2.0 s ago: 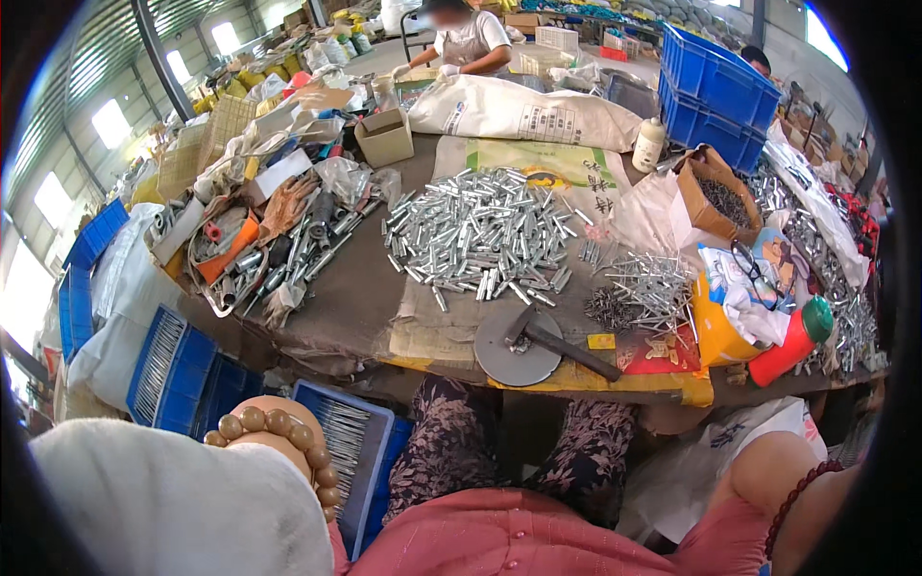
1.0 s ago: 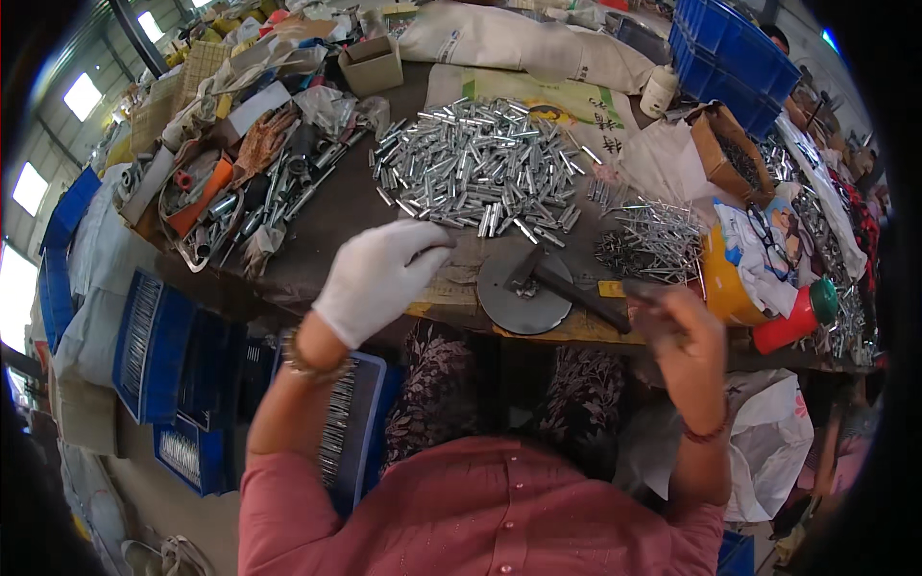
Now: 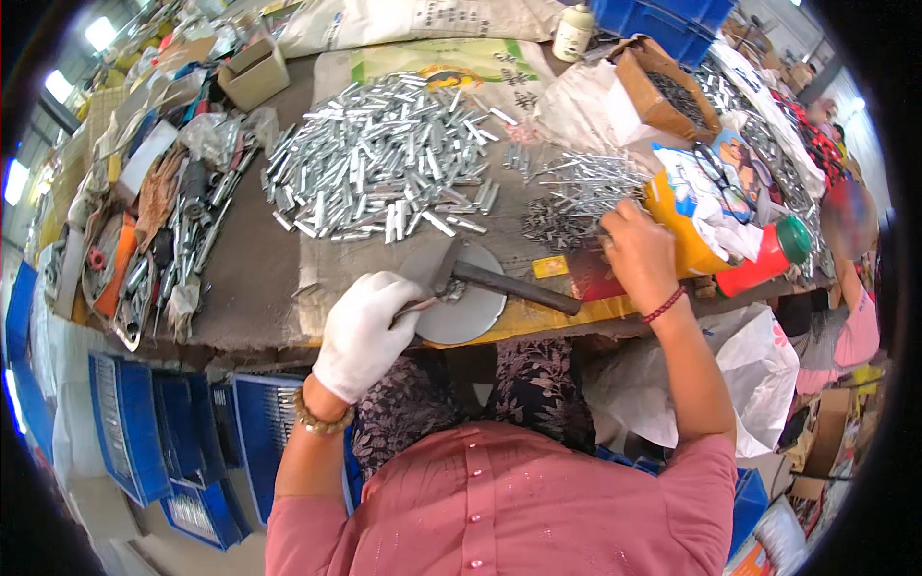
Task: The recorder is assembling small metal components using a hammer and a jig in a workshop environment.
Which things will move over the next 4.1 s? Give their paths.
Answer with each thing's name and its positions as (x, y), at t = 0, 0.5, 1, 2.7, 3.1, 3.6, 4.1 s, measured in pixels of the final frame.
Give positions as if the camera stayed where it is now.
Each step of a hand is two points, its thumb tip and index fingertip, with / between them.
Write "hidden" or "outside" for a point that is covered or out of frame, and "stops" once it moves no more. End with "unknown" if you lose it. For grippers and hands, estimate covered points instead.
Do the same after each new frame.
black-framed eyeglasses: (723, 174) (723, 174) (723, 174) (701, 153) (507, 342) (454, 352) (475, 372)
short silver metal sleeve: (424, 304) (382, 291) (367, 275) (361, 280) stops
left hand: (415, 313)/(419, 294) (369, 291)/(367, 284) (354, 278)/(352, 270) (337, 243)/(339, 229) (507, 305)/(518, 262) (385, 312)/(384, 277) (403, 379)/(394, 350)
right hand: (613, 239)/(609, 231) (592, 240)/(594, 240) (763, 196)/(758, 180) (738, 141)/(735, 122) (603, 303)/(617, 309) (568, 355)/(596, 311) (525, 418)/(524, 374)

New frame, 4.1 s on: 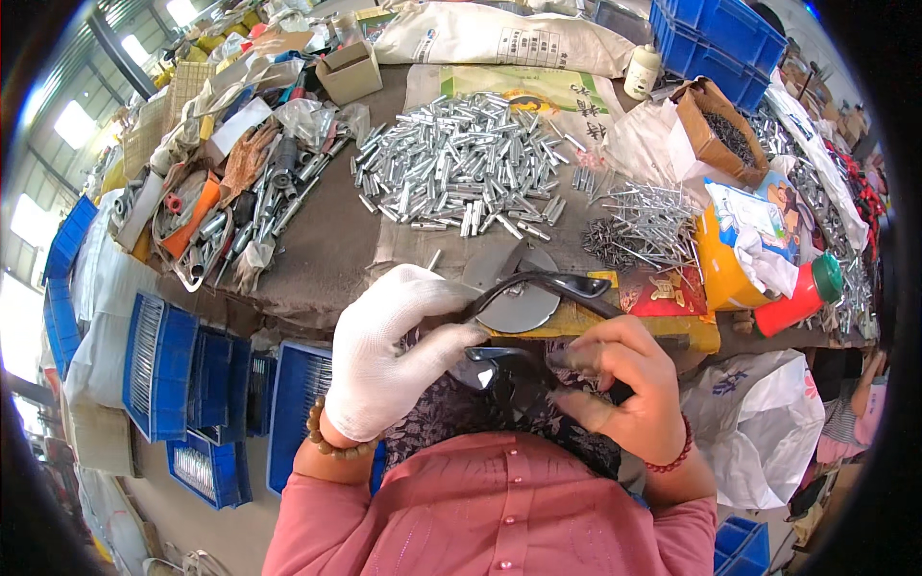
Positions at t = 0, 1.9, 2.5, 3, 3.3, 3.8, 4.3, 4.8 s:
short silver metal sleeve: (434, 261) (434, 261) (434, 258) (485, 302) (492, 307) (494, 307) (496, 306) (487, 309)
left hand: (456, 341)/(455, 310) (305, 357)/(283, 286) (433, 265)/(428, 245) (486, 311)/(482, 300) (485, 315)/(481, 301) (483, 315)/(484, 303) stops
right hand: (559, 402)/(564, 355) (680, 259)/(681, 232) (659, 259)/(651, 231) (553, 317)/(547, 307) (549, 312)/(544, 303) (547, 311)/(542, 304) (544, 311)/(538, 304) (560, 319)/(553, 300)

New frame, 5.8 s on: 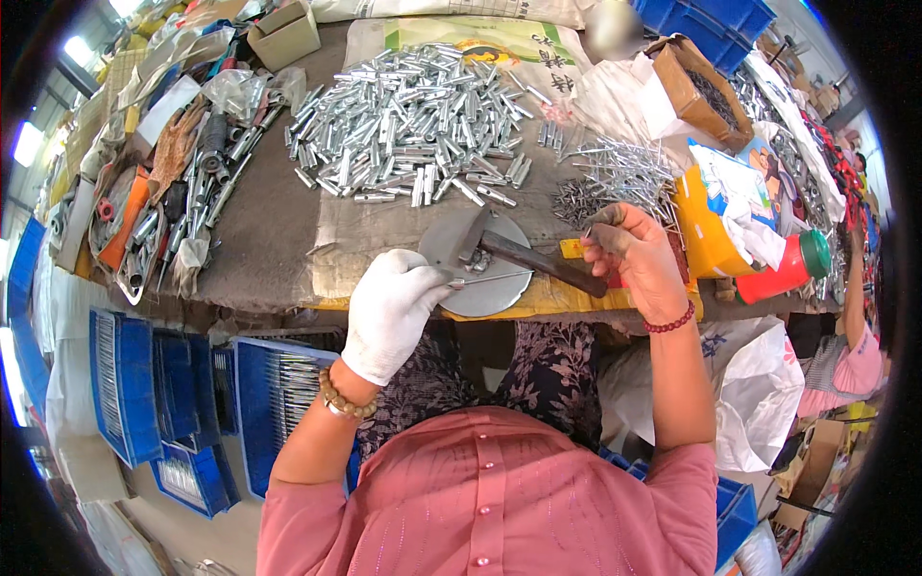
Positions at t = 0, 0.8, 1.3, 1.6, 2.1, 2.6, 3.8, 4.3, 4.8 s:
dark-handled hammer: (526, 258) (526, 258) (526, 258) (526, 258) (522, 248) (506, 274) (512, 259) stops
short silver metal sleeve: (452, 284) (461, 279) (462, 282) (461, 280) (462, 280) (460, 281) (457, 289) (428, 299) (292, 393)
thin silver metal rod: (494, 278) hidden hidden hidden (497, 280) hidden (484, 322) (451, 341) (329, 407)
tiny dark metal pin: (588, 233) (469, 270) (469, 277) hidden hidden hidden hidden hidden hidden
left hand: (442, 293)/(441, 281) (453, 291)/(451, 281) (454, 292)/(451, 277) (454, 293)/(450, 279) (454, 292)/(449, 278) (450, 292)/(451, 279) (436, 296)/(433, 272) (439, 327)/(406, 283) (305, 393)/(290, 393)
right hand: (598, 232)/(595, 230) (487, 283)/(489, 270) (486, 290)/(486, 276) (493, 293)/(484, 281) (540, 266)/(532, 239) (544, 313)/(517, 287) (505, 346)/(510, 329) (465, 381)/(459, 361) (470, 364)/(456, 339)

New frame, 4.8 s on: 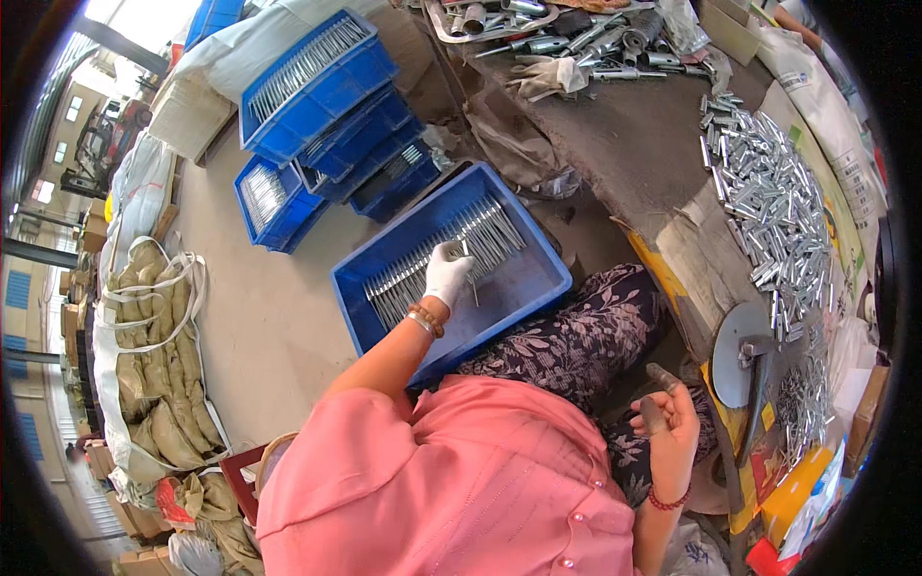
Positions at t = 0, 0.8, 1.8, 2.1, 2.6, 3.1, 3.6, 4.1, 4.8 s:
left hand: (470, 258)/(454, 242) (608, 344)/(609, 346) (627, 351)/(626, 344) (613, 357)/(600, 349) (615, 369)/(601, 364) (631, 363)/(627, 355) (636, 369)/(632, 366) (635, 356)/(630, 353) (628, 365)/(628, 352)
right hand: (646, 402)/(653, 373) (607, 388)/(639, 327) (635, 378)/(643, 323) (626, 382)/(627, 341) (628, 390)/(630, 366) (598, 399)/(651, 324) (653, 402)/(659, 315) (627, 399)/(654, 321) (611, 389)/(647, 340)

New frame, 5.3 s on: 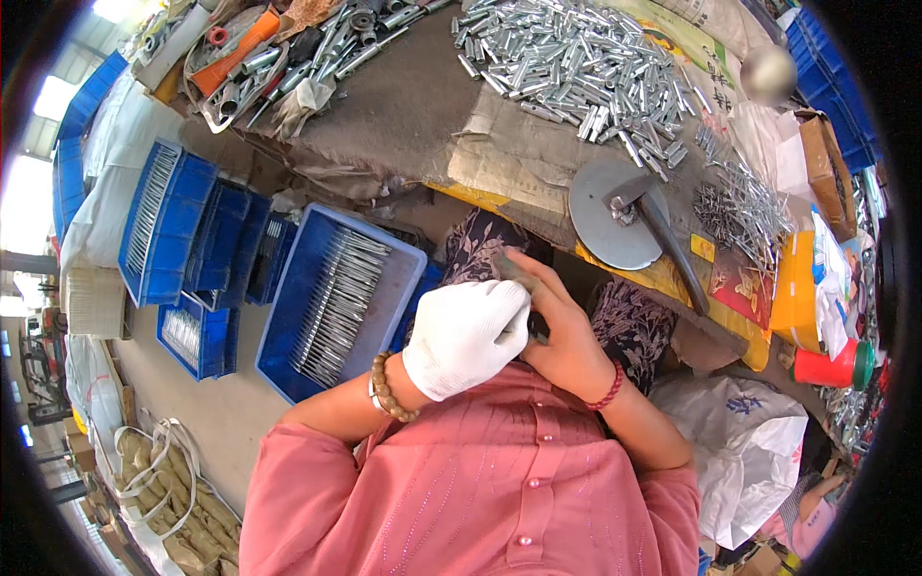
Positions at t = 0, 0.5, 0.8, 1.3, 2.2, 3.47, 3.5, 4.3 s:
left hand: (510, 310)/(510, 310) (527, 295)/(527, 278) (535, 319)/(540, 317) (523, 285)/(520, 270) (535, 310)/(528, 313) (512, 305)/(514, 305) (512, 306)/(517, 307) (538, 341)/(544, 326)
right hand: (520, 331)/(500, 265) (616, 275)/(515, 246) (625, 272)/(511, 237) (602, 269)/(505, 234) (607, 283)/(513, 256) (532, 292)/(541, 233) (538, 284)/(546, 229) (541, 282)/(537, 248)

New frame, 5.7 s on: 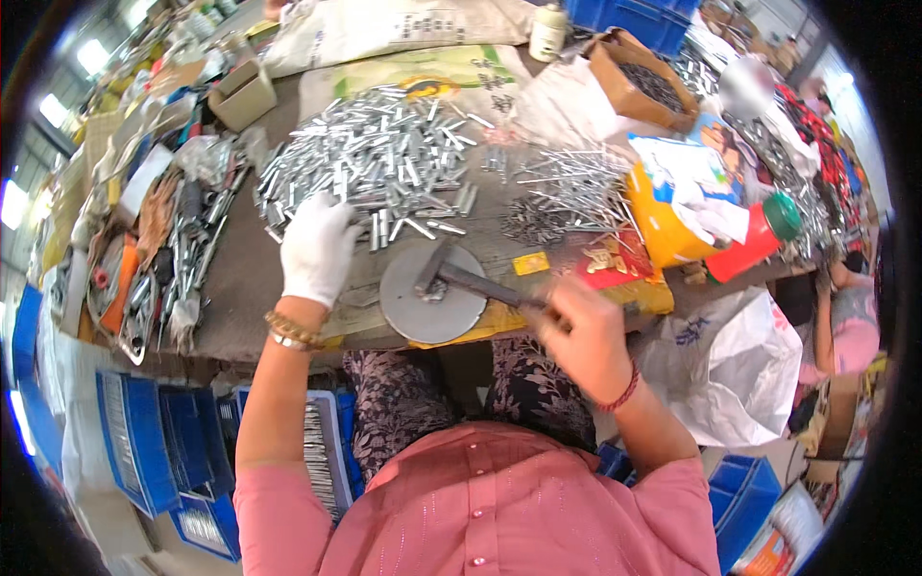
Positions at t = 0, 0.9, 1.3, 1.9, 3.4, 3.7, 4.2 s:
short silver metal sleeve: hidden (402, 313) (410, 316) (428, 319) stops
thin silver metal rod: hidden hidden (450, 293) (461, 310) stops
left hand: (354, 229)/(350, 222) (400, 322)/(392, 312) (402, 323)/(398, 315) (427, 328)/(417, 317) stops
right hand: (533, 316)/(537, 300) (575, 233)/(572, 226) (480, 295)/(482, 276) (490, 317)/(490, 314) (578, 257)/(582, 248) (569, 249)/(577, 245) (538, 264)/(541, 256)

